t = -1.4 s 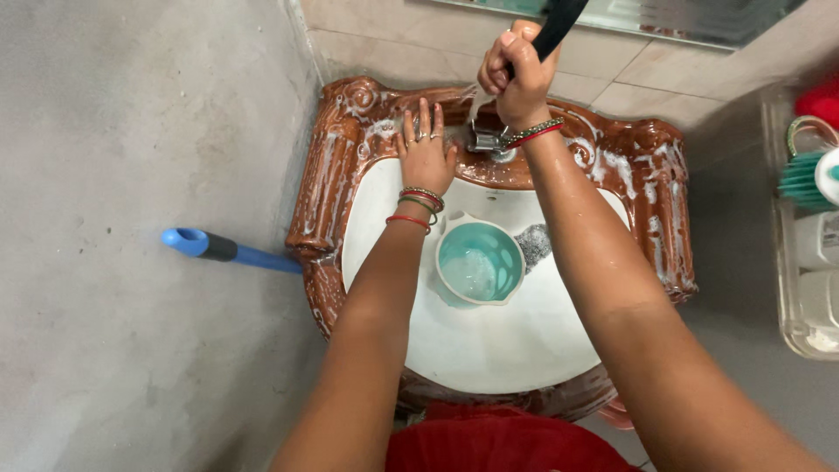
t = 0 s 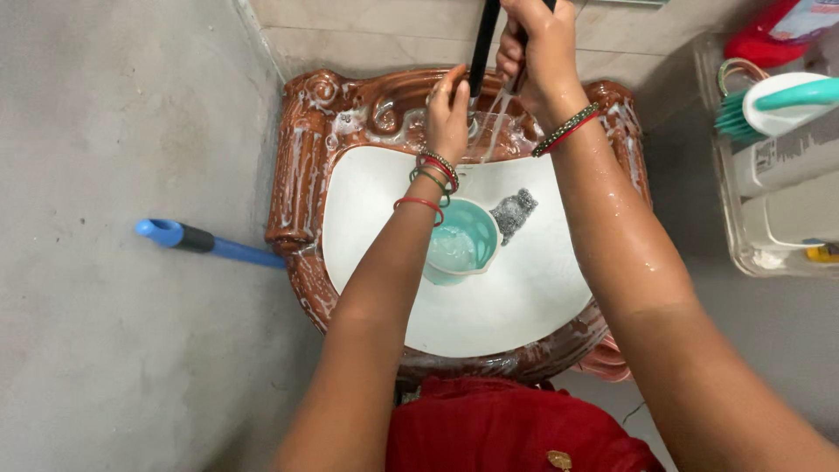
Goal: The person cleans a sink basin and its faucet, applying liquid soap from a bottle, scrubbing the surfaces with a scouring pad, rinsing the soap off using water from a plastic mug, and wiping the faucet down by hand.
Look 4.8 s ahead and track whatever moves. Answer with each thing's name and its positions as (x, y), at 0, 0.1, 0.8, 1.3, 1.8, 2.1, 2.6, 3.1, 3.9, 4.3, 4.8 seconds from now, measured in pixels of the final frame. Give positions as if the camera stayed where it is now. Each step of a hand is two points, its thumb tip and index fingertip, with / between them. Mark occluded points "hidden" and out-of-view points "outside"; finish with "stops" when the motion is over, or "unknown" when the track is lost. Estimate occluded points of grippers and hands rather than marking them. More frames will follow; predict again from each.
teal and white plastic mug: (460, 239) (460, 239) (460, 239) (454, 244) (460, 197) (462, 219) (359, 396) (405, 455) (364, 404) (318, 440) (366, 463)
black flexible faucet spout: (519, 16) (522, 27) (561, 104) (529, 241) stops
left hand: (464, 84)/(462, 67) (468, 111)/(469, 104) (510, 196)/(500, 200) (431, 288)/(442, 276) (460, 267)/(461, 261) (457, 302)/(455, 300) outside outside outside outside outside
right hand: outside/(524, 28) (506, 9)/(519, 39) (582, 93)/(527, 121) (465, 298)/(462, 286) (497, 176)/(497, 184) (540, 198)/(547, 206) (580, 354)/(570, 347) (488, 415)/(459, 404) (548, 383)/(544, 366) (447, 440)/(456, 379) (462, 410)/(450, 399)

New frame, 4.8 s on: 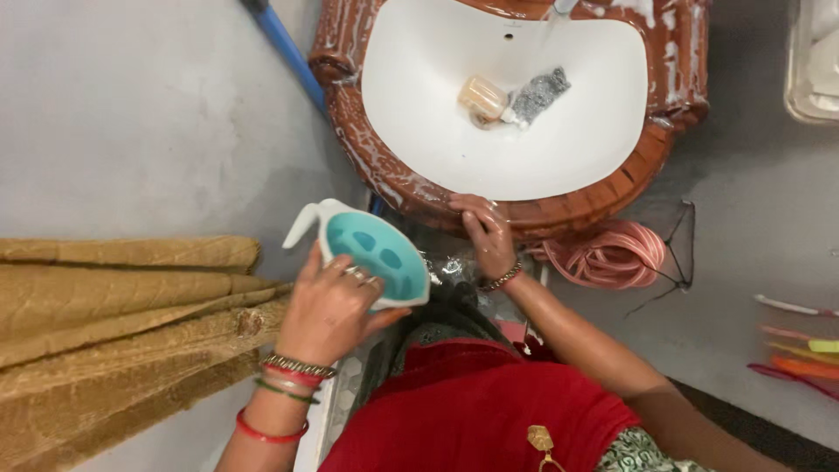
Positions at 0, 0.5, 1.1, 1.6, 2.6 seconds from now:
teal and white plastic mug: (372, 258) (256, 189) (297, 268) (324, 126) (371, 21)
left hand: (399, 312)/(373, 297) (315, 247)/(274, 254) (338, 310)/(309, 307) (356, 89)/(331, 61) (404, 84)/(395, 85)
right hand: (465, 211)/(455, 204) (393, 185)/(394, 168) (303, 99)/(352, 51) (341, 39)/(327, 42) (438, 36)/(440, 34)

